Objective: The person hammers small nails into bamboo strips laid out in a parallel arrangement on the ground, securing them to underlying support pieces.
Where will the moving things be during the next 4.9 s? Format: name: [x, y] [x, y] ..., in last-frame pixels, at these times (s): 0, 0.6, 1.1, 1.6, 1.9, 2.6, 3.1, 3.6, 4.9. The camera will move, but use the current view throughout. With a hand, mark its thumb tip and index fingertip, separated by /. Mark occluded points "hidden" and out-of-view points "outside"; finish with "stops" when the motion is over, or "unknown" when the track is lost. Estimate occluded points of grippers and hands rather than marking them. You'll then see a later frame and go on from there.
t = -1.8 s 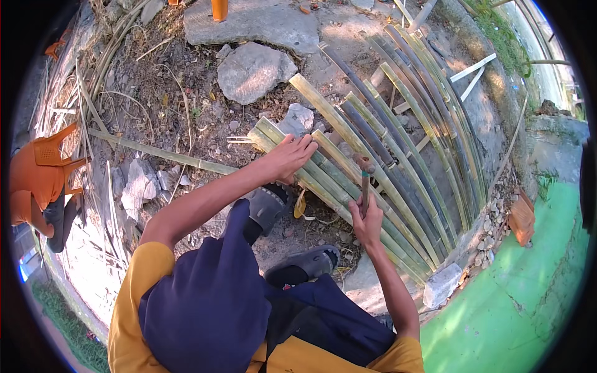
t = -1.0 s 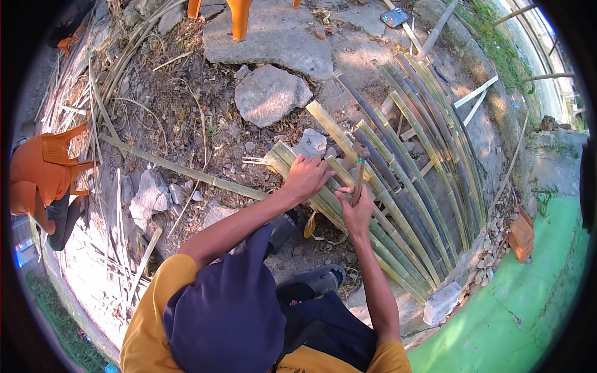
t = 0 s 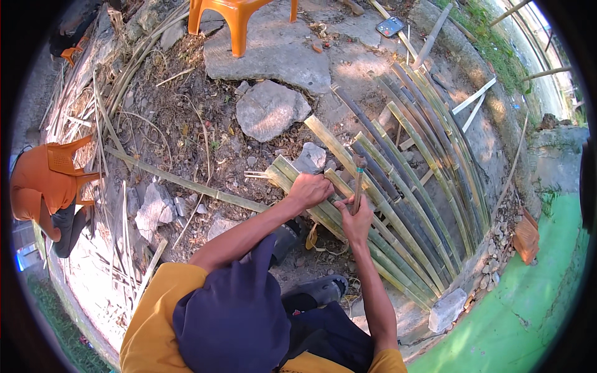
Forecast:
claw hammer with wooden handle: [359, 184] [357, 219] [351, 225] [352, 222] [351, 226] [368, 221] [347, 219] [367, 225] [345, 230]
left hand: [332, 186]/[323, 187] [332, 183]/[322, 186] [332, 185]/[323, 186] [331, 184]/[321, 187] [331, 184]/[320, 187] [331, 182]/[319, 186] [330, 183]/[318, 187] [329, 175]/[317, 178] [329, 173]/[316, 178]
right hand: [338, 200]/[351, 202] [357, 231]/[359, 226] [353, 240]/[355, 234] [354, 235]/[355, 229] [354, 238]/[356, 232] [362, 231]/[362, 227] [349, 234]/[350, 232] [353, 237]/[352, 231] [330, 238]/[330, 235]

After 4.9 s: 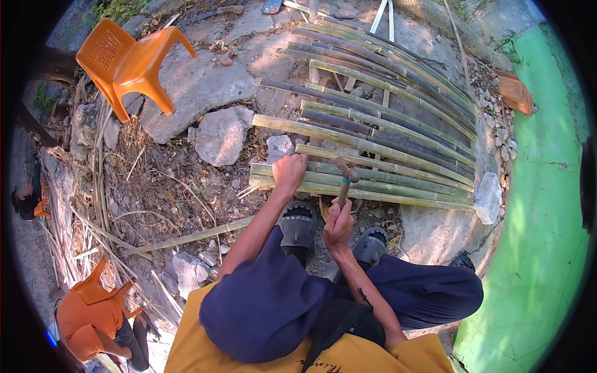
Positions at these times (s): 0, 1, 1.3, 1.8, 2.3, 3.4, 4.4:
claw hammer with wooden handle: [344, 187] [344, 191] [348, 193] [343, 186] [327, 185] [346, 192] [330, 186]

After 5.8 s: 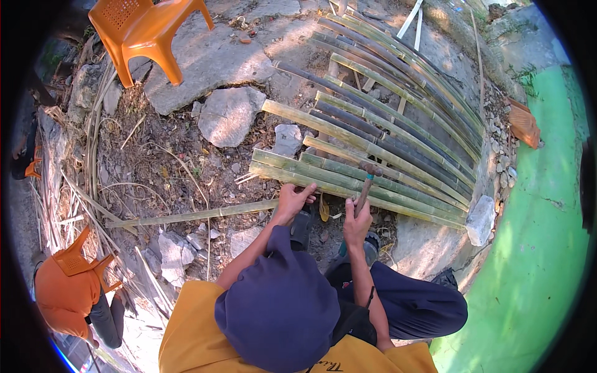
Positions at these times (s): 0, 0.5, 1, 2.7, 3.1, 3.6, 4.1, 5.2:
claw hammer with wooden handle: [365, 189] [364, 191] [364, 190] [362, 188] [365, 190] [372, 203] [368, 203] [374, 214]
left hand: [314, 181]/[313, 184] [309, 175]/[307, 173] [312, 176]/[310, 174] [289, 182]/[291, 180] [294, 70]/[283, 63] [330, 69]/[321, 71] [332, 73]/[327, 74] [336, 82]/[326, 77]
right hand: [351, 196]/[354, 204] [350, 198]/[353, 205] [350, 199]/[353, 205] [348, 196]/[351, 202] [351, 198]/[354, 204] [359, 209]/[361, 216] [354, 210]/[357, 217] [357, 217]/[359, 224]

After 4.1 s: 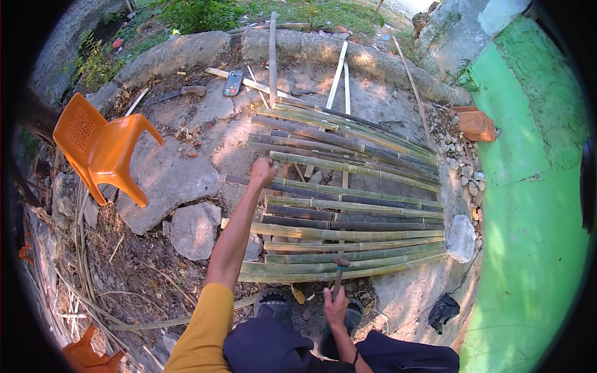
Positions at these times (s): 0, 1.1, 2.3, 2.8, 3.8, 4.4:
claw hammer with wooden handle: [339, 277] [347, 285] [339, 282] [343, 286] [337, 277] [329, 267]
left hand: [277, 165]/[273, 167] [284, 171]/[274, 168] [293, 177]/[283, 175] [294, 179]/[286, 176] [290, 246]/[289, 235] [279, 268]/[281, 260]
right hand: [328, 286]/[333, 291] [332, 292]/[337, 296] [328, 291]/[333, 296] [331, 293]/[334, 298] [319, 289]/[329, 292] [314, 282]/[324, 283]

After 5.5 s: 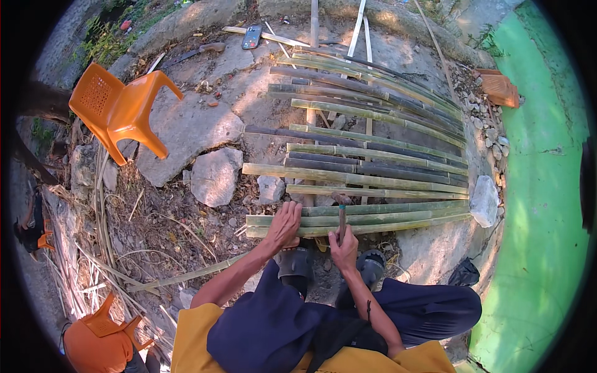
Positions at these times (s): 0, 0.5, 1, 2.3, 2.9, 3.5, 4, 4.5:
claw hammer with wooden handle: [341, 217] [350, 213] [333, 220] [325, 215] [326, 212] [330, 212] [324, 214] [339, 214]
left hand: [293, 231]/[298, 205] [294, 222]/[298, 195] stops
right hand: [332, 230]/[339, 232] [338, 226]/[344, 229] [332, 233]/[333, 232] [328, 233]/[330, 232] [325, 229]/[328, 229] stops

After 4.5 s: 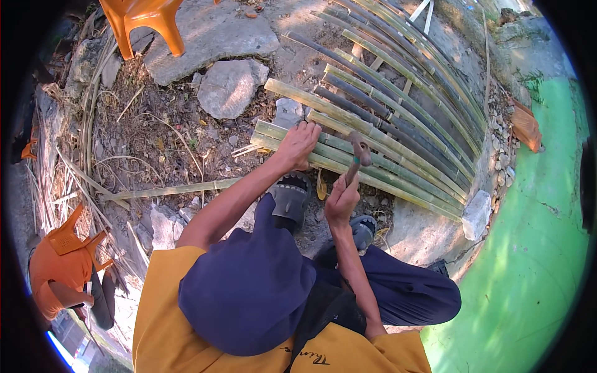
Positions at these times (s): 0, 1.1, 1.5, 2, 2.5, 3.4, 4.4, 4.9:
claw hammer with wooden handle: [354, 165] [340, 158] [336, 158] [352, 166] [338, 156] [388, 159] [385, 162] [377, 160]
left hand: [304, 158]/[316, 133] [305, 159]/[317, 132] [306, 157]/[317, 131] [306, 155]/[316, 131] [304, 156]/[315, 133] [306, 158]/[318, 127] [308, 149]/[325, 119] [313, 158]/[309, 152]
right hand: [337, 175]/[340, 173] [337, 170]/[340, 171] [330, 171]/[334, 171] [333, 170]/[337, 171] [332, 170]/[336, 170] [377, 167]/[371, 174] [375, 171]/[370, 176] [368, 170]/[366, 178]

